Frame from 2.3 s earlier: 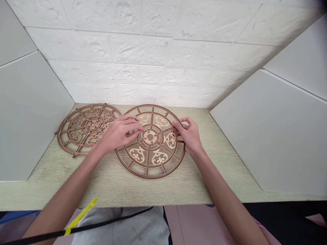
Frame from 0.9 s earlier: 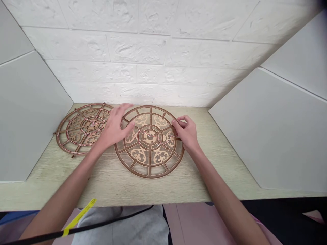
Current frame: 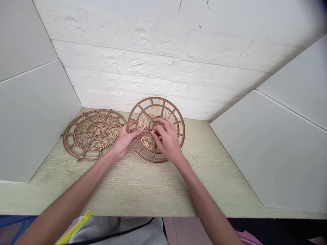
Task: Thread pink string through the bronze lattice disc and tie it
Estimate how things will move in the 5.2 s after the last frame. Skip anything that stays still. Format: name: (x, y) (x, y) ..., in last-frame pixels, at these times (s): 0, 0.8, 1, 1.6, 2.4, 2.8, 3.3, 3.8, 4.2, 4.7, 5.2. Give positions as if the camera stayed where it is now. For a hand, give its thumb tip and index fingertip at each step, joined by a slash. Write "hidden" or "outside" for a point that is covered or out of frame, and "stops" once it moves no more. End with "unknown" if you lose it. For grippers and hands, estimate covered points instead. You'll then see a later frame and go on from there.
bronze lattice disc: (156, 129) (159, 124) (159, 125) (159, 124) (159, 122) (159, 121) (159, 124) (159, 124) (157, 126) (161, 133) (159, 132)
right hand: (152, 133)/(152, 133) (157, 132)/(156, 134) (157, 131)/(156, 133) (157, 132)/(157, 136) (156, 131)/(157, 134) (157, 131)/(158, 133) (157, 131)/(158, 133) (166, 126)/(163, 131) (156, 136)/(158, 138) (158, 133)/(157, 134) (158, 139)/(159, 142)

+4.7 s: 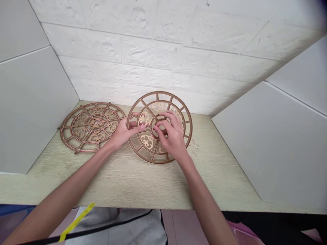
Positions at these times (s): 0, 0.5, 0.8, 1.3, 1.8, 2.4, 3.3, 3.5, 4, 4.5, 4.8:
right hand: (156, 127)/(156, 128) (156, 133)/(157, 136) (156, 134)/(156, 138) (154, 134)/(154, 137) (155, 133)/(154, 136) (153, 132)/(154, 135) (153, 132)/(151, 133) (154, 132)/(151, 132) (153, 130)/(153, 132) (153, 136)/(161, 136) (157, 137)/(161, 140)

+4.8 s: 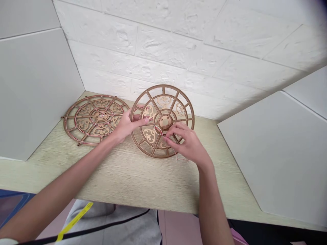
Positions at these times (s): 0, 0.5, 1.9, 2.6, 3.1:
pink string: (160, 132) (163, 131) (160, 123) stops
right hand: (164, 136)/(168, 140) (164, 134)/(167, 139) (161, 121)/(162, 124) (159, 123)/(160, 119) (158, 122)/(160, 122)

